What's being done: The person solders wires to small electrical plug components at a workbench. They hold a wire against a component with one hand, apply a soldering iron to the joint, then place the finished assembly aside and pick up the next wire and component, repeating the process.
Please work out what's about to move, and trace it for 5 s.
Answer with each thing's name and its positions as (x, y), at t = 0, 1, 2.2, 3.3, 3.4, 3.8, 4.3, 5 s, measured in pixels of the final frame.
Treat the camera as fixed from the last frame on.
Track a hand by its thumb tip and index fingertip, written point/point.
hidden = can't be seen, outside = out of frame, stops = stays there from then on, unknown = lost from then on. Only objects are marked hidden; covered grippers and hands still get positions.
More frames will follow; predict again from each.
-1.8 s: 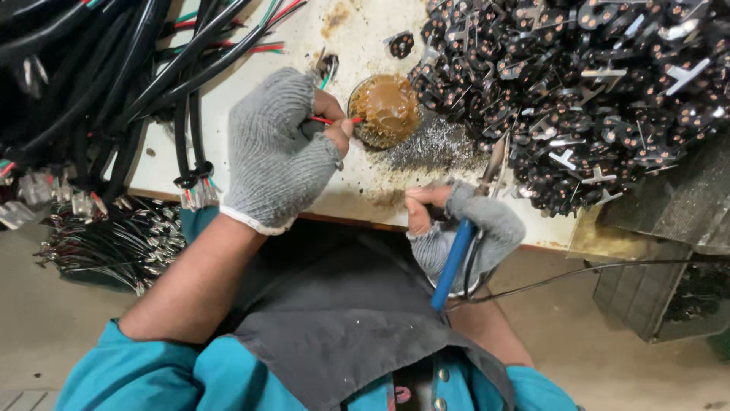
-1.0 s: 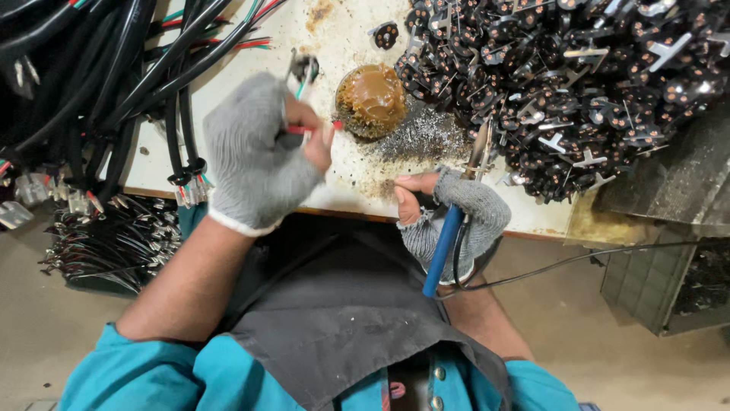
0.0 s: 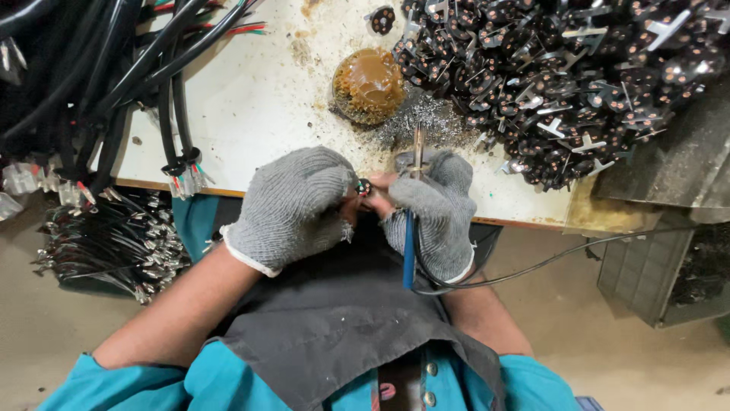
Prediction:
blue-handled soldering iron: (413, 210) (422, 233) (417, 261) (416, 258) (419, 260) (420, 264) (425, 267) (437, 253)
black cable with round plug component attached: (347, 201) (349, 198) (359, 196) stops
right hand: (366, 195)/(373, 178) (375, 243)/(389, 192) (401, 251)/(392, 232) (402, 249)/(394, 229) (404, 249)/(396, 232) (400, 248)/(392, 235) (407, 254)/(399, 242) (412, 230)/(414, 219)

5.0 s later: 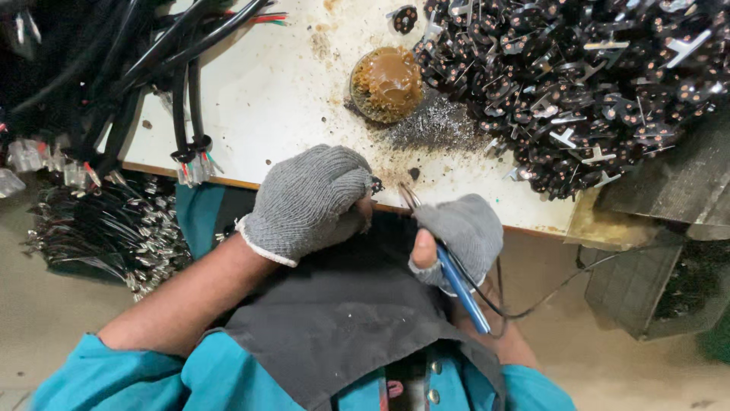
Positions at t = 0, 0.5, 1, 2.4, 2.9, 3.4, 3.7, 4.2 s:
blue-handled soldering iron: (443, 256) (462, 227) (446, 175) (449, 197) (618, 136) (463, 192) (464, 206) (454, 211)
left hand: (364, 213)/(359, 195) (362, 205)/(361, 187) (355, 182)/(354, 173) unknown
right hand: (418, 232)/(421, 220) (414, 227)/(419, 218) (408, 173)/(428, 158) (407, 179)/(438, 173) (560, 113)/(623, 106) (401, 186)/(438, 167) (402, 207)/(439, 182) (388, 203)/(401, 180)

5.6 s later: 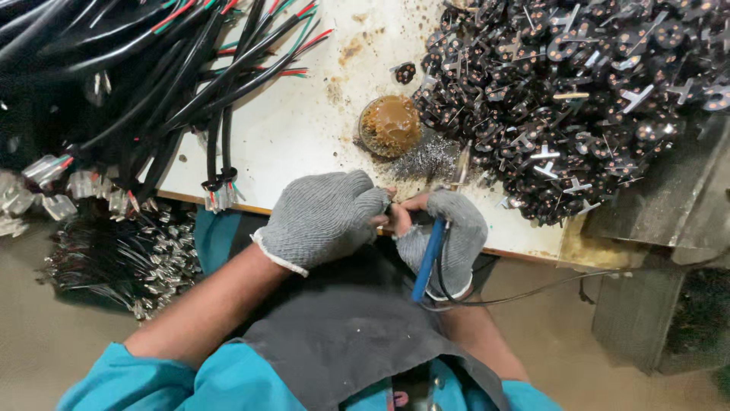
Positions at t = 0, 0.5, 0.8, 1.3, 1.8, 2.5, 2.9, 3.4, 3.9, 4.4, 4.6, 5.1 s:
blue-handled soldering iron: (441, 224) (425, 219) (433, 229) (493, 255) (453, 231) (460, 235) (455, 230) (465, 247) (455, 238) stops
black cable with red and green wire ends: (222, 102) (218, 99) (198, 106) (326, 244) (358, 229) (358, 222) (365, 230) (364, 227) (361, 224) (354, 223) stops
left hand: (378, 228)/(382, 203) (219, 113)/(199, 106) (224, 111)/(206, 102) (323, 263)/(332, 247) (379, 251)/(377, 227) (366, 233)/(371, 224) (362, 250)/(376, 235) (386, 235)/(373, 237) (378, 230)/(371, 236) (384, 238)/(380, 227) (384, 238)/(377, 227) (380, 233)/(378, 225)
right hand: (396, 203)/(418, 210) (382, 206)/(404, 203) (383, 208)/(415, 202) (428, 242)/(434, 233) (398, 232)/(414, 220) (399, 225)/(416, 217) (395, 230)/(402, 226) (406, 233)/(408, 229) (395, 235)/(399, 221) (400, 234)/(414, 222) (398, 240)/(411, 225) (396, 239)/(430, 220)

